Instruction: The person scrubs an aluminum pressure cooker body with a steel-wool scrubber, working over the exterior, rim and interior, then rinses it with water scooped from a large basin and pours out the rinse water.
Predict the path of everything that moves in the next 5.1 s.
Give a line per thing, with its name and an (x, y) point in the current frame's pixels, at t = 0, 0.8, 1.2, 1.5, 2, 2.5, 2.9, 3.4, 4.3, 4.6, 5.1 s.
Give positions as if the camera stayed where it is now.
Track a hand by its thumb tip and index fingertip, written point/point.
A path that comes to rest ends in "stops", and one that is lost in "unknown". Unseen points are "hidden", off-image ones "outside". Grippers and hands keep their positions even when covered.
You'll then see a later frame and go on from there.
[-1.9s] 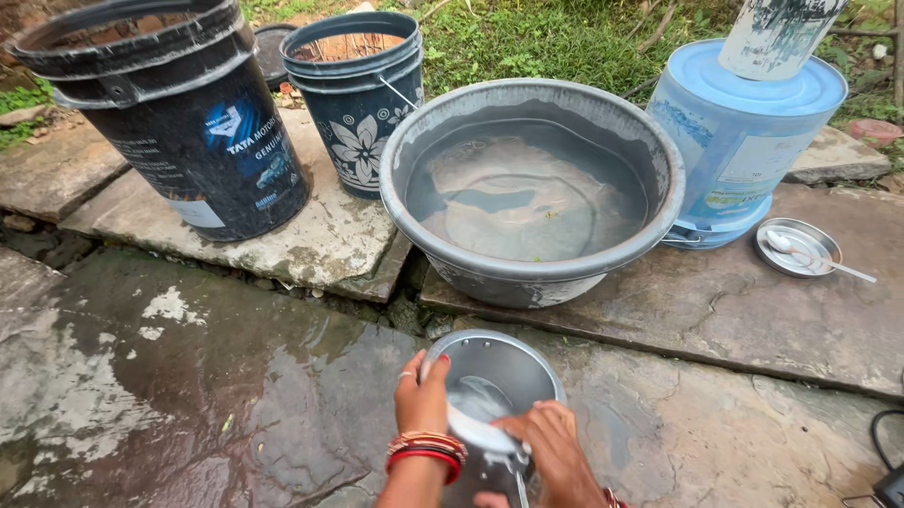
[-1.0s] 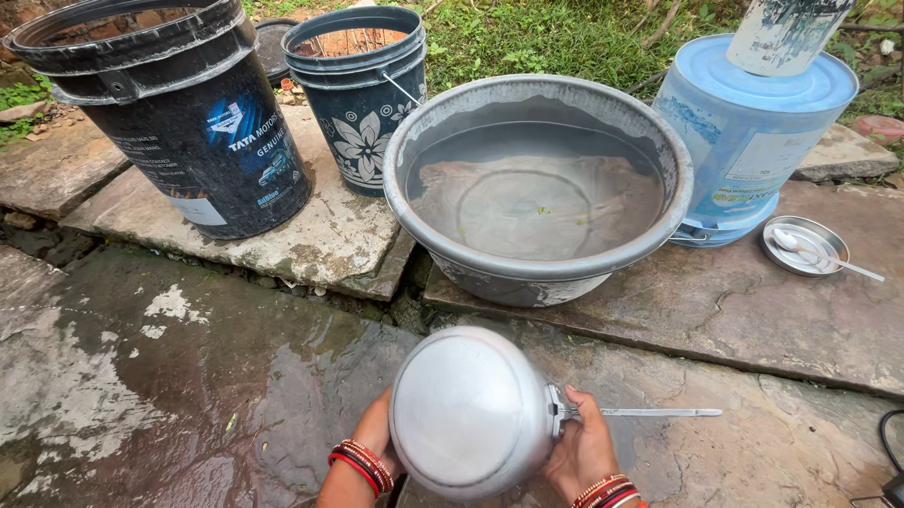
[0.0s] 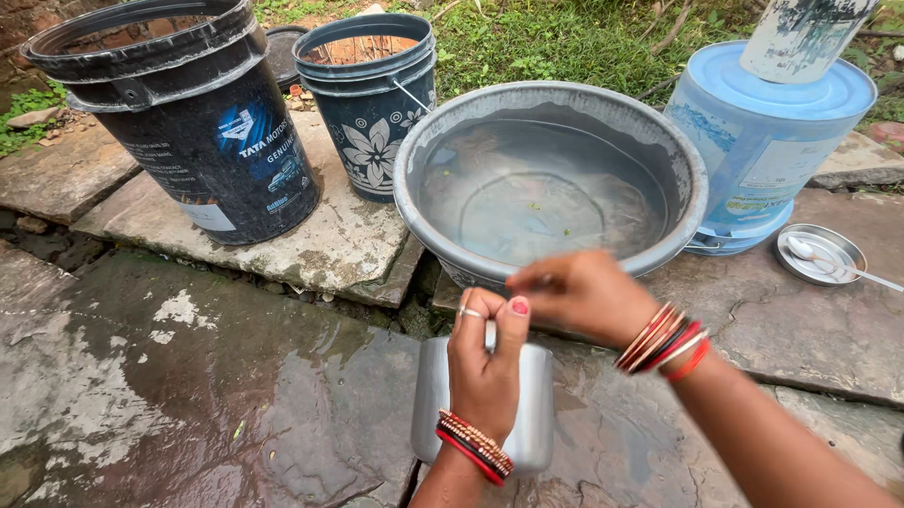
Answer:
aluminum pressure cooker body: hidden (463, 385) (467, 401) (484, 390) (506, 368) (579, 410) stops
left hand: (520, 299)/(513, 328) (529, 254)/(524, 256) (521, 263)/(510, 292) (524, 320)/(515, 303) (573, 387)/(534, 306) (496, 245)/(514, 242) (489, 208)/(473, 222) (541, 202)/(472, 188) (529, 225)/(516, 214) (562, 247)/(557, 232) (612, 302)/(608, 238)
right hand: (528, 305)/(525, 288) (486, 226)/(482, 239) (566, 240)/(593, 210) (540, 210)/(529, 240) (548, 239)/(586, 220) (477, 197)/(484, 224) (475, 229)/(459, 191) (490, 237)/(475, 196) (522, 201)/(520, 209) (512, 288)/(485, 253) (550, 343)/(504, 288)

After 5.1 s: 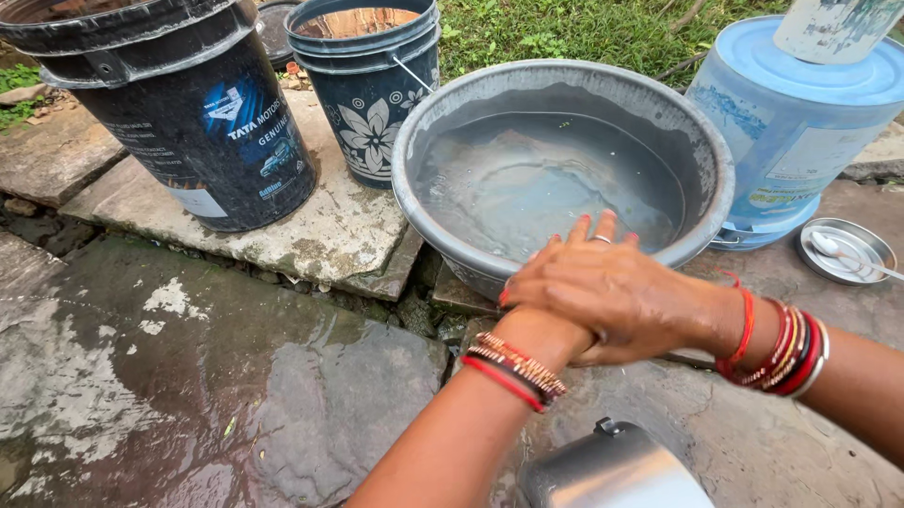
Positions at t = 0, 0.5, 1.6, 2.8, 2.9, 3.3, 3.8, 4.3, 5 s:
aluminum pressure cooker body: (616, 473) (616, 473) (509, 467) (524, 454) (514, 464) (501, 461) (477, 478) (513, 471) (477, 452)
left hand: (626, 308)/(624, 239) (664, 390)/(644, 331) (512, 403)/(491, 408) (486, 369)/(481, 392) (480, 370)/(476, 395) (448, 389)/(442, 426) (472, 395)/(456, 407) (526, 388)/(486, 351) (490, 302)/(508, 316)
right hand: (563, 357)/(514, 298) (599, 317)/(571, 247) (557, 234)/(572, 261) (494, 365)/(474, 367) (492, 380)/(472, 367) (595, 397)/(585, 364) (577, 407)/(593, 385) (558, 379)/(559, 368) (569, 250)/(589, 237)

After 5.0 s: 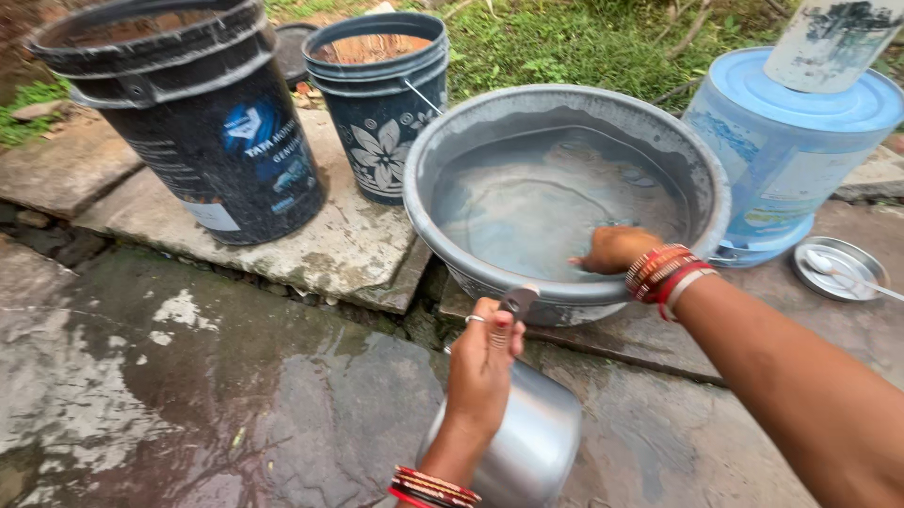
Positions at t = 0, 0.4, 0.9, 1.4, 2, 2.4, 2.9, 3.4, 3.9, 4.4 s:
aluminum pressure cooker body: (511, 435) (523, 435) (512, 433) (503, 444) (509, 421) (520, 406) (516, 423) (511, 427) (495, 413) (488, 417)
left hand: (505, 311)/(521, 325) (526, 283)/(536, 302) (507, 359)/(486, 345) (477, 371)/(462, 367) (412, 407)/(425, 423) (411, 465)/(422, 469) (413, 424)/(440, 414) (393, 363)/(438, 382) (373, 352)/(413, 351) (356, 397)/(398, 392)
right hand: (576, 264)/(596, 252) (522, 216)/(531, 253) (591, 232)/(621, 203) (517, 394)/(496, 370) (511, 411)/(512, 333) (564, 368)/(554, 356) (575, 427)/(558, 361) (584, 469)/(594, 409) (627, 420)/(603, 414) (591, 222)/(644, 175)

